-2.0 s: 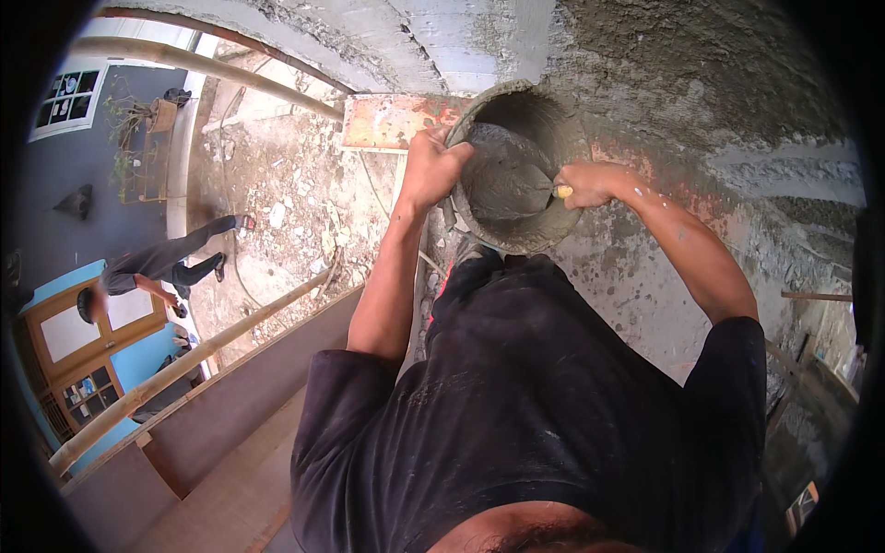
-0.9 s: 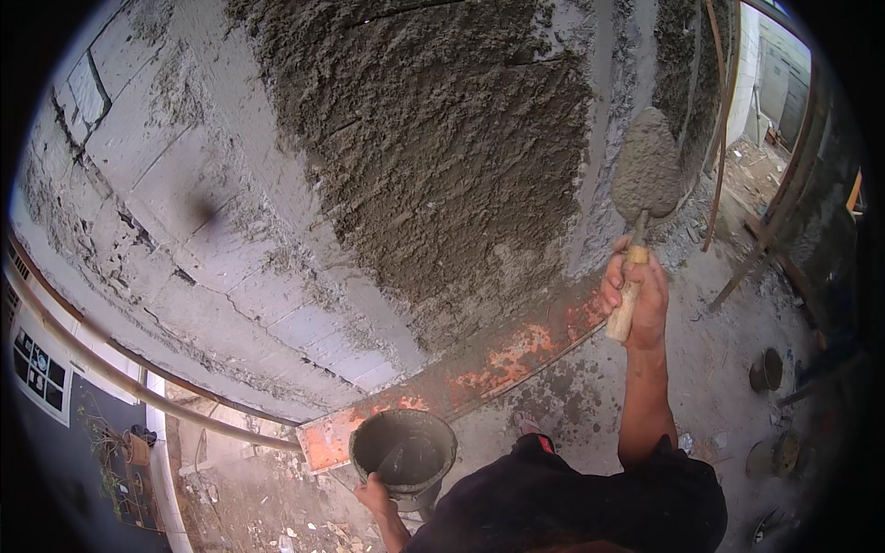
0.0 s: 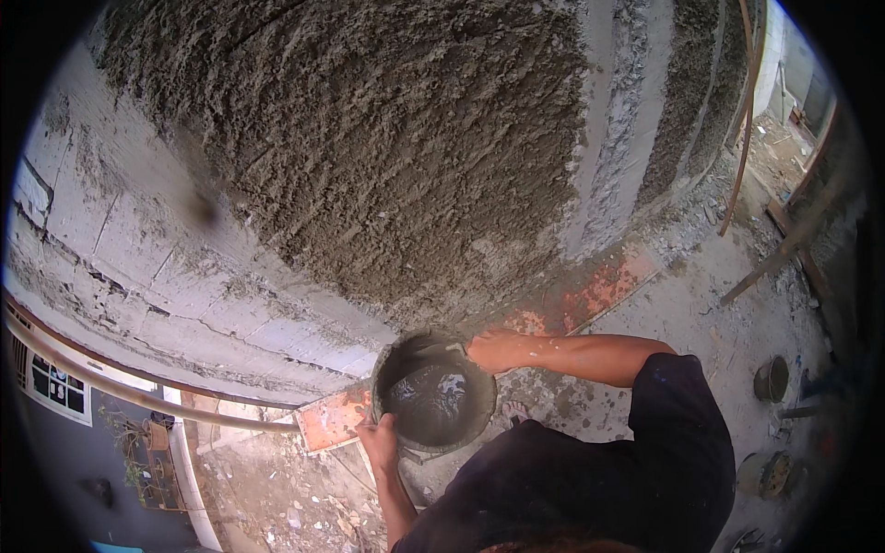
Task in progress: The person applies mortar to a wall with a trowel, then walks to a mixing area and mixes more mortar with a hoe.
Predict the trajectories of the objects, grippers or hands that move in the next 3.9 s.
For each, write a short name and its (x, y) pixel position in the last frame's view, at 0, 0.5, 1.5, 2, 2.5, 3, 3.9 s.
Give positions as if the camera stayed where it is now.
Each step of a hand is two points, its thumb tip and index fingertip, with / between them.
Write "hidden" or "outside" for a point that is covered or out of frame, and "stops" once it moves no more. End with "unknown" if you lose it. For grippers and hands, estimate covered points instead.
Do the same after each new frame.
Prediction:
mortar bucket: (434, 393) (449, 402) (414, 421) (468, 360) (525, 333) (497, 352) (485, 336)
wooden-handled trowel: (451, 347) (480, 431) (767, 148) (497, 328) (540, 354) (508, 373) (621, 142)
left hand: (390, 416)/(386, 403) (405, 412)/(405, 400) (392, 445)/(389, 439) (429, 387)/(424, 378) (480, 332)/(481, 325) (453, 355)/(455, 348) (455, 364)/(449, 370)
right hand: (483, 362)/(479, 351) (501, 446)/(503, 442) (707, 102)/(719, 109) (542, 329)/(535, 319) (564, 374)/(571, 372) (534, 405)/(536, 406) (614, 181)/(619, 182)

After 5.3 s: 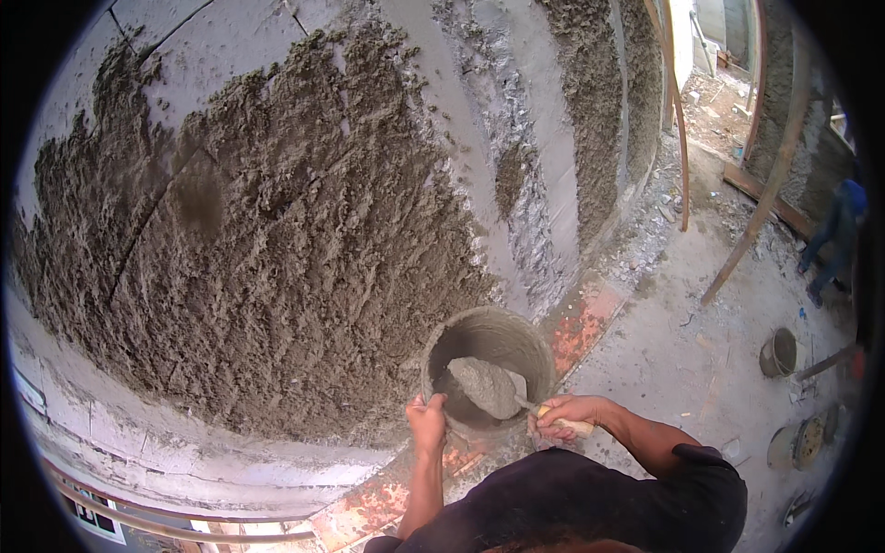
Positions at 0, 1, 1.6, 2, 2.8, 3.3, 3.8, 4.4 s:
mortar bucket: (487, 369) (444, 433) (483, 383) (474, 430) (405, 495) (398, 491) (410, 462) (426, 492)
wooden-handled trowel: (509, 397) (548, 136) (487, 396) (511, 455) (407, 444) (686, 50) (431, 424) (464, 463)
left hand: (446, 395)/(446, 390) (413, 465)/(397, 467) (436, 407)/(435, 413) (435, 438)/(437, 430) (379, 516)/(375, 510) (378, 512)/(373, 511) (378, 492)/(371, 486) (388, 489)/(389, 485)
right hand: (539, 427)/(543, 428) (561, 187)/(567, 181) (525, 403)/(524, 399) (518, 471)/(525, 465) (438, 478)/(431, 478) (550, 22)/(569, 24) (466, 427)/(462, 412) (482, 483)/(491, 477)

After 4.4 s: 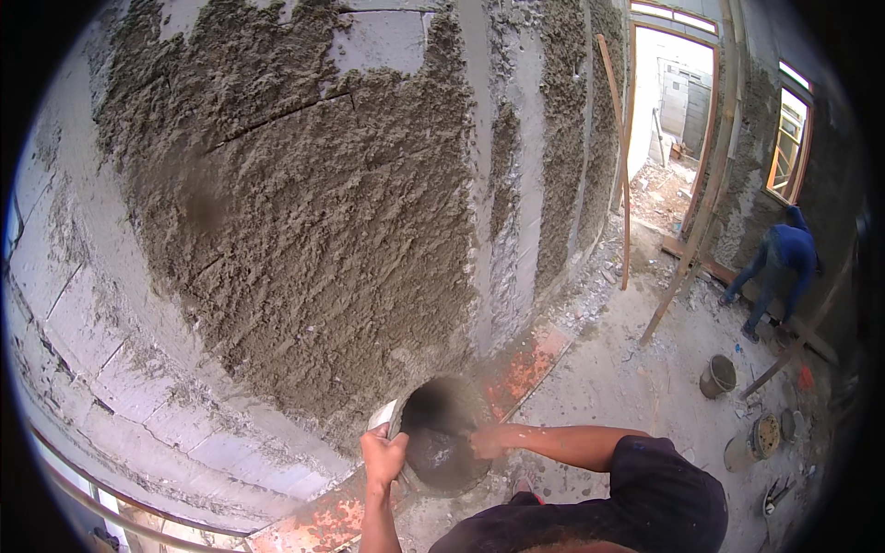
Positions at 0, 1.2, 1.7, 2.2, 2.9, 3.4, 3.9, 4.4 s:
mortar bucket: (440, 434) (368, 487) (349, 502) (379, 489) (373, 512) (350, 503) outside outside
wooden-handled trowel: (454, 435) (621, 166) (360, 143) (390, 481) (395, 541) (395, 472) (620, 158) (302, 212)
left hand: (402, 433)/(400, 433) (346, 513)/(340, 508) (333, 530)/(328, 527) (341, 505)/(342, 500) (338, 512)/(341, 504) (319, 528)/(315, 522) outside outside
right hand: (474, 453)/(480, 449) (585, 195)/(580, 179) (383, 193)/(391, 178) (415, 499)/(417, 491) (409, 549)/outside (423, 493)/(420, 497) (535, 162)/(556, 151) (329, 285)/(340, 264)

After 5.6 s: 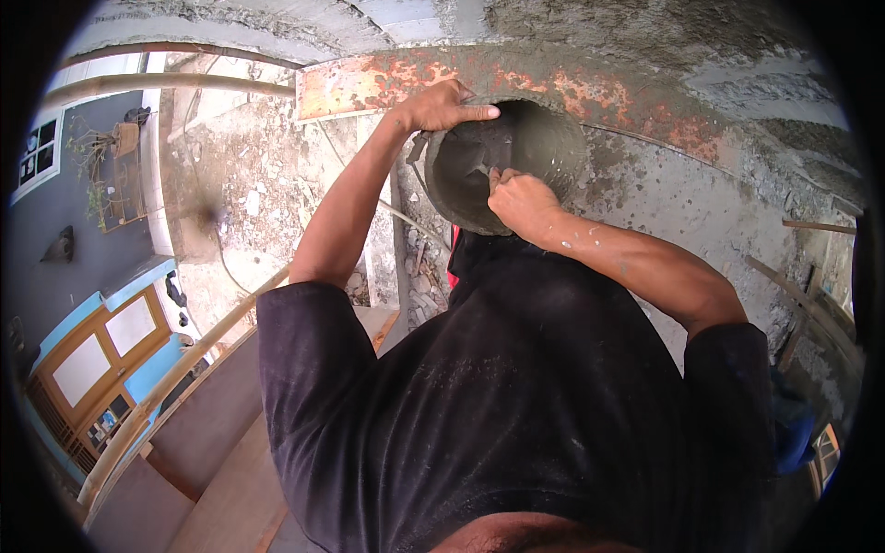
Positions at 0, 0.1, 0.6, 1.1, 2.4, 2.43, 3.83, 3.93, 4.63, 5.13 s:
mortar bucket: (505, 166) (501, 170) (498, 153) (505, 147) (515, 134) (513, 133) (521, 134) (522, 134) (538, 147) (521, 152)
wooden-handled trowel: (481, 166) (491, 184) (491, 121) (527, 110) (504, 109) (494, 133) (530, 156) (538, 111) (565, 144) (516, 164)
left hand: (498, 115)/(455, 118) (500, 125)/(455, 127) (479, 94)/(456, 93) (491, 84)/(468, 98) (506, 81)/(467, 90) (503, 82)/(464, 92) (522, 78)/(481, 85) (522, 78)/(485, 84) (532, 107)/(508, 84) (513, 112)/(487, 95)
right hand: (511, 195)/(507, 175) (524, 207)/(517, 189) (535, 165)/(532, 159) (560, 148)/(553, 135) (527, 137)/(527, 135) (526, 151)/(525, 149) (570, 169)/(568, 169) (577, 144)/(574, 145) (578, 173)/(587, 171) (537, 172)/(518, 186)

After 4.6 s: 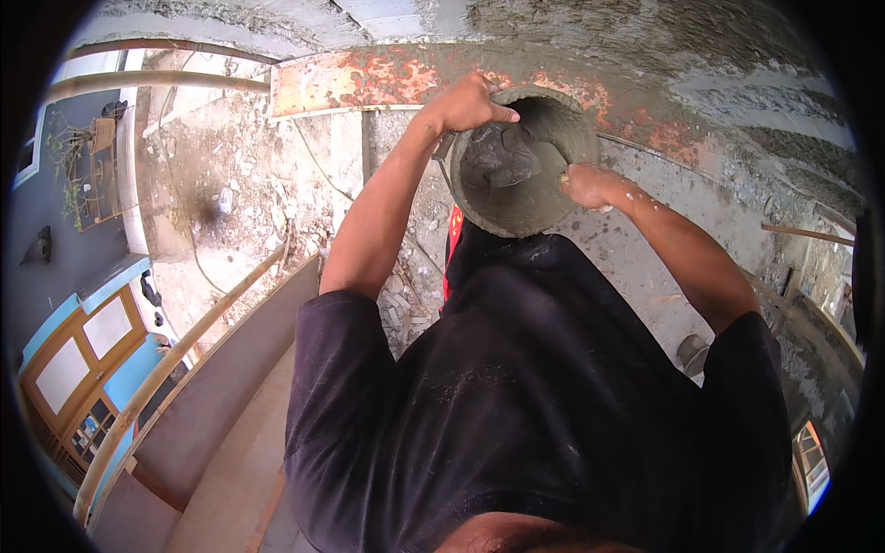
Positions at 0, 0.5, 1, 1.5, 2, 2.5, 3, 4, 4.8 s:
mortar bucket: (523, 160) (505, 165) (510, 155) (513, 158) (519, 154) (520, 152) (536, 130) (405, 168) (416, 149)
wooden-handled trowel: (550, 156) (499, 176) (514, 177) (566, 130) (533, 177) (525, 174) (561, 108) (440, 202) (757, 255)
left hand: (520, 120)/(497, 94) (500, 124)/(473, 104) (518, 109)/(481, 90) (523, 115)/(482, 99) (532, 107)/(495, 90) (529, 102)/(492, 78) (551, 80)/(505, 59) (348, 135)/(341, 150) (363, 135)/(358, 131)
right hand: (562, 187)/(571, 184) (521, 186)/(500, 199) (549, 191)/(541, 179) (582, 180)/(593, 178) (558, 212)/(565, 217) (559, 198)/(560, 196) (580, 140)/(580, 129) (464, 254)/(465, 248) (666, 304)/(662, 276)

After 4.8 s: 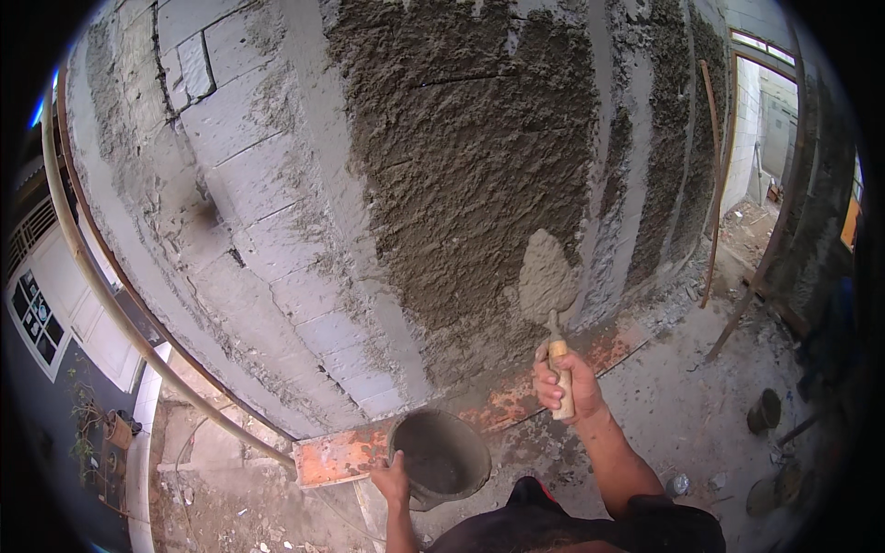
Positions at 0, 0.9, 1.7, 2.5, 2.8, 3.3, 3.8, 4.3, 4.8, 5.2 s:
mortar bucket: (437, 455) (419, 425) (475, 426) (451, 440) (456, 443) (469, 402) (490, 379) (538, 355) (558, 356) (528, 345)
wooden-handled trowel: (552, 311) (470, 224) (515, 427) (476, 459) (538, 339) (756, 103) (528, 128) (538, 374) (563, 401) (543, 386)
left hand: (399, 455)/(394, 456) (389, 435)/(381, 446) (478, 407)/(436, 423) (412, 430)/(406, 457) (421, 434)/(415, 444) (438, 409)/(434, 426) (462, 390)/(443, 401) (529, 342)/(511, 362) (571, 346)/(540, 362) (496, 350)/(485, 377)
right hand: (556, 361)/(545, 358) (480, 268)/(483, 252) (536, 445)/(538, 440) (501, 482)/(504, 481) (560, 379)/(547, 376) (720, 75)/(729, 77) (546, 173)/(543, 163) (557, 382)/(559, 382) (571, 417)/(560, 411) (572, 417)/(562, 416)

